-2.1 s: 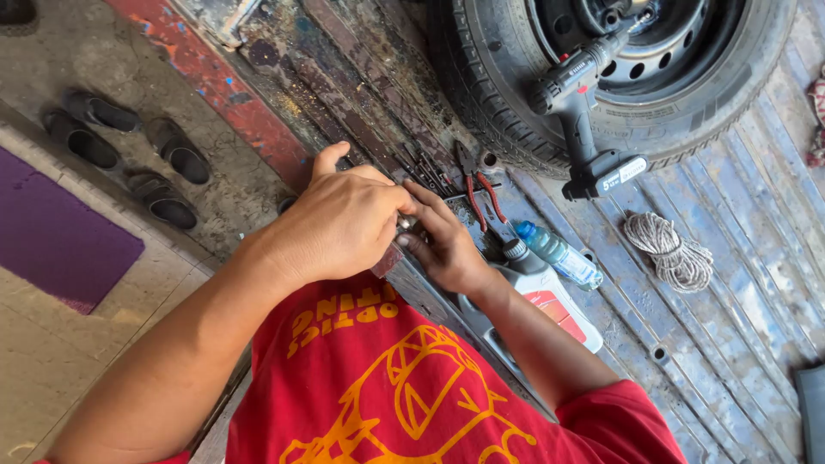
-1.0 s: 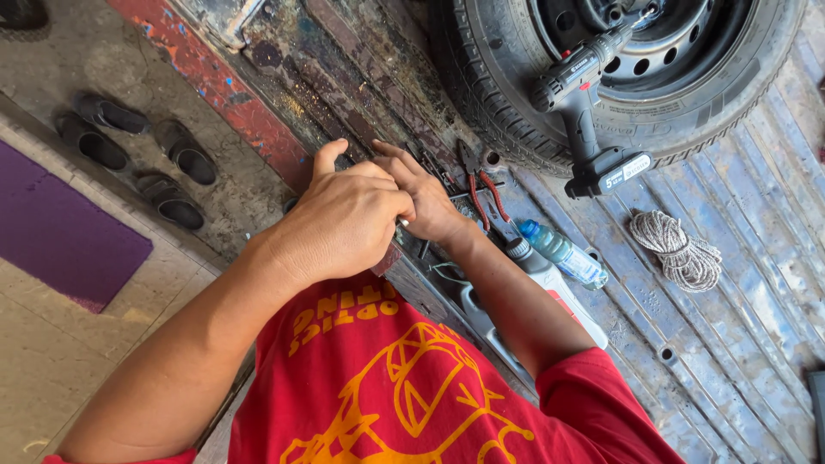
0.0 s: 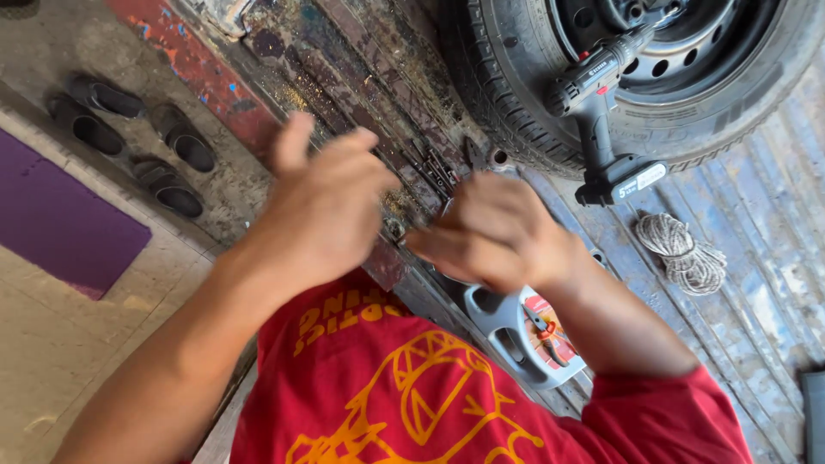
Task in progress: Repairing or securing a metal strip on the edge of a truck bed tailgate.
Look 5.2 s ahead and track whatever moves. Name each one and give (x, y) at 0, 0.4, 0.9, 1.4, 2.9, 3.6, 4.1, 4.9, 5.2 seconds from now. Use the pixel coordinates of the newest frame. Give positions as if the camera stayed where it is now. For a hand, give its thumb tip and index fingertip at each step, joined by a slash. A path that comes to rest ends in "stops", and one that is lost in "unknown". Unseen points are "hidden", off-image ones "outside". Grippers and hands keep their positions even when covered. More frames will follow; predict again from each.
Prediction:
silver metal wrench: (415, 237) (357, 194) (427, 265) (358, 199) (404, 234) (350, 195) (421, 260) (396, 225) (421, 265)
left hand: (359, 196)/(386, 186) (264, 143)/(241, 100) (334, 175)/(329, 134) (299, 174)/(260, 122) (288, 171)/(242, 115) (290, 172)/(245, 118) (290, 170)/(249, 113) (294, 169)/(253, 112) (296, 167)/(257, 111)
right hand: (420, 245)/(414, 233) (317, 149)/(330, 149) (457, 308)/(463, 303) (306, 153)/(308, 132) (420, 231)/(424, 243) (292, 149)/(291, 133) (458, 305)/(465, 298) (405, 216)/(412, 233) (456, 313)/(461, 297)

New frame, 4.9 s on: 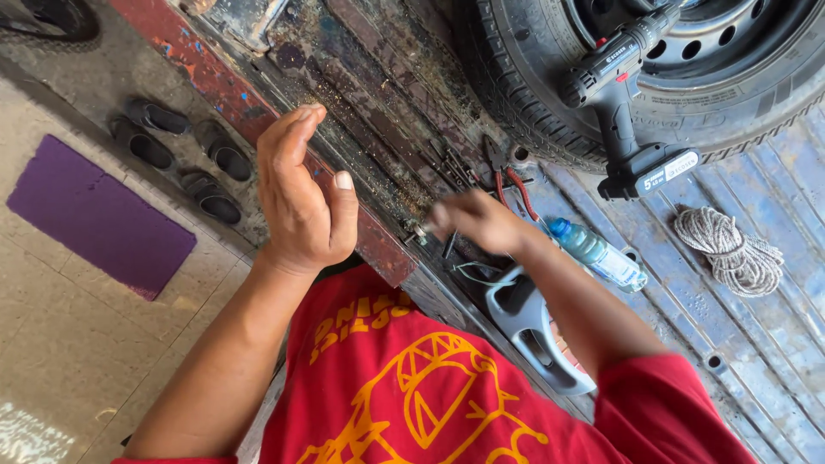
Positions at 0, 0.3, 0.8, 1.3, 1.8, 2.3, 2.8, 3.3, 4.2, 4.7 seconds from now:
silver metal wrench: (429, 226) (457, 266) (403, 194) (458, 262) (412, 187) (391, 180) (442, 252) (422, 228) (431, 212) (441, 226)
left hand: (342, 168)/(309, 113) (344, 167)/(313, 113) (341, 161)/(310, 105) (346, 166)/(320, 109) (349, 161)/(326, 104) (344, 162)/(320, 106) (341, 159)/(321, 101) (344, 150)/(325, 94) (408, 216)/(422, 207) (410, 217)/(422, 208)
right hand: (439, 217)/(444, 234) (492, 315)/(496, 299) (370, 144)/(377, 147) (491, 297)/(497, 289) (381, 164)/(376, 163) (349, 169)/(357, 162) (405, 214)/(412, 235) (433, 233)/(425, 233) (418, 229)/(433, 206) (434, 242)/(440, 237)

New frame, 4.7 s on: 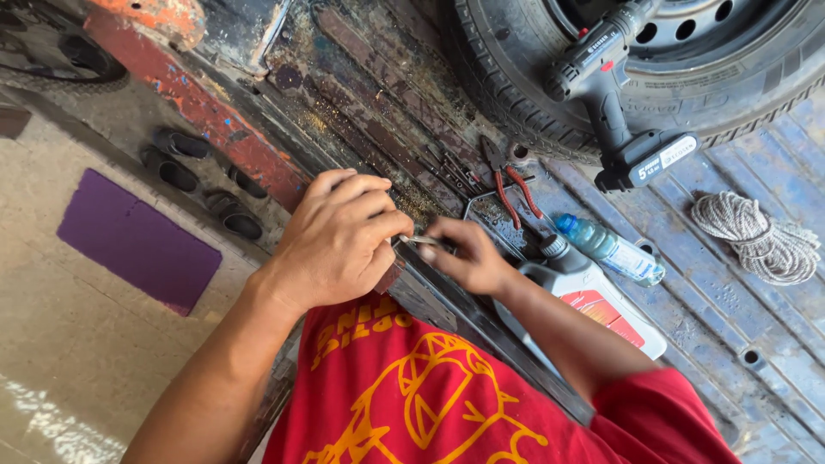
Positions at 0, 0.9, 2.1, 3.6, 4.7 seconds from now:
silver metal wrench: (425, 241) (380, 208) (446, 259) (402, 252) (341, 251)
red-handled pliers: (505, 178) (505, 178) (505, 178) hidden (434, 244)
left hand: (390, 235)/(401, 226) (369, 248)/(378, 230) (388, 238)/(396, 236) (382, 255)/(386, 196) (353, 243)/(350, 245)
right hand: (423, 257)/(429, 251) (340, 164)/(331, 155) (472, 287)/(461, 259) (425, 267)/(448, 242) (464, 317)/(442, 246)

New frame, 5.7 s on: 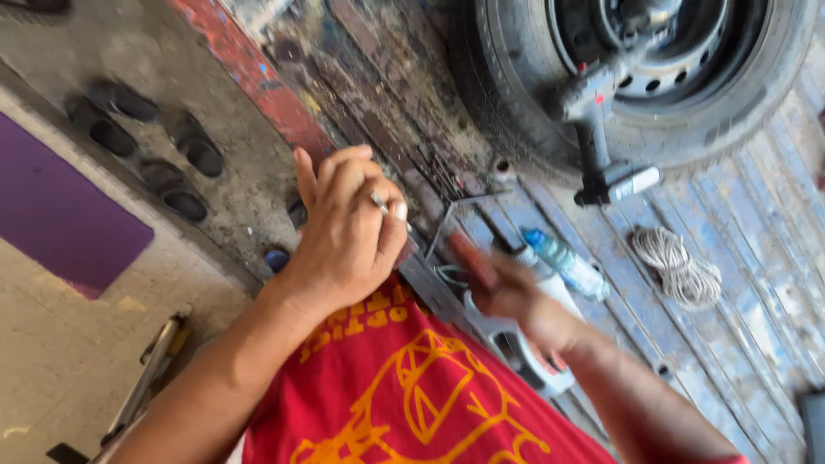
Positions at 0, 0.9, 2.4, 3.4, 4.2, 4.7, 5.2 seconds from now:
silver metal wrench: (389, 213) (395, 209) (460, 232) (506, 271) (501, 256) (493, 215) (414, 197)
red-handled pliers: (464, 251) (487, 198) (471, 200) stops
left hand: (402, 210)/(392, 208) (405, 207)/(399, 205) (445, 235)/(447, 223) (458, 250)/(463, 249) (467, 239)/(477, 240) (458, 227)/(462, 232) (369, 202)/(367, 175)
right hand: (480, 301)/(463, 232) (489, 240)/(501, 188) (433, 237)/(444, 228) (491, 257)/(496, 246) unknown

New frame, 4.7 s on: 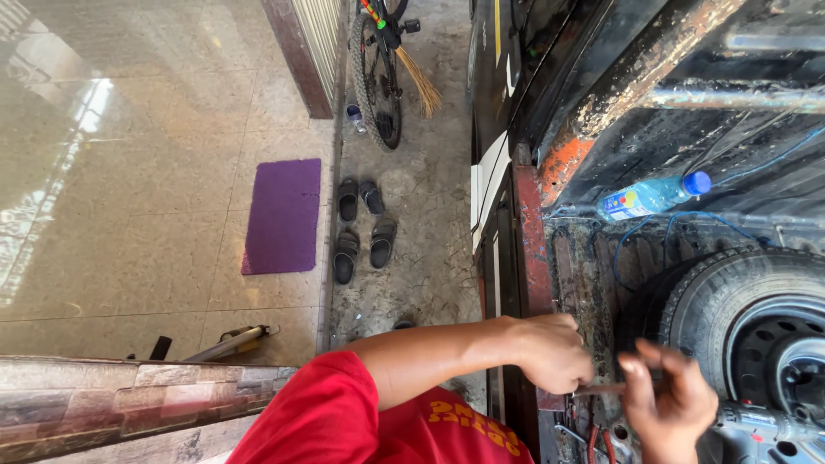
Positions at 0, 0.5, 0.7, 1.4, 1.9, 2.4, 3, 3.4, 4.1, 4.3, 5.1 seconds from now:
silver metal wrench: (601, 389) (530, 339) (520, 338) (536, 402) (547, 358) (520, 320) (522, 385) (562, 381) (514, 348) (531, 385) (520, 330)
left hand: (565, 382)/(562, 389) (528, 317)/(540, 299) (528, 318)/(538, 300) (530, 315)/(540, 300) (511, 304)/(520, 263) (506, 294)/(506, 248) (508, 290)/(511, 247) (512, 293)/(518, 248) stops
right hand: (632, 357)/(646, 352) (534, 279)/(524, 291) (527, 283)/(512, 305) (545, 429)/(557, 444) (557, 382)/(581, 362) (525, 275)/(515, 275) (528, 416)/(532, 413) (568, 429)/(585, 401) (527, 331)/(514, 344) (534, 411)/(533, 405) (522, 297)/(517, 300)

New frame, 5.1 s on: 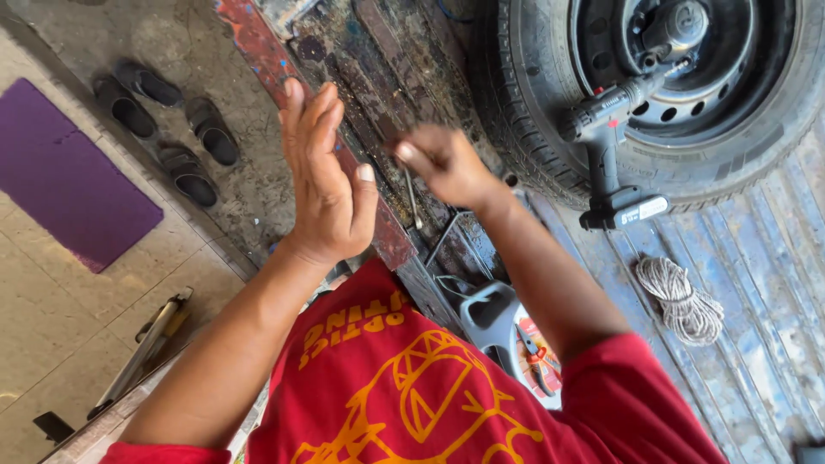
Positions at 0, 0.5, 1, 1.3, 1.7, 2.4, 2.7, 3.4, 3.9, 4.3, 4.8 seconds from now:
silver metal wrench: (411, 191) (459, 258) (410, 191) (444, 185) (464, 269) (438, 187) (487, 245) (457, 211) (429, 150) (470, 210) (463, 208)
left hand: (364, 163)/(337, 105) (359, 162)/(334, 104) (364, 162)/(326, 98) (364, 172)/(323, 104) (366, 169)/(325, 102) (369, 151)/(330, 77) (376, 143)/(340, 69) (381, 136)/(347, 67) (387, 129)/(355, 59) stops
right hand: (397, 154)/(397, 158) (487, 289)/(485, 277) (389, 130)/(383, 135) (434, 177)/(425, 181) (495, 307)/(494, 297) (430, 158)/(425, 163) (515, 279)/(523, 238) (469, 220)/(471, 226) (420, 93)/(431, 42) (485, 216)/(474, 203) (518, 189)/(510, 194)

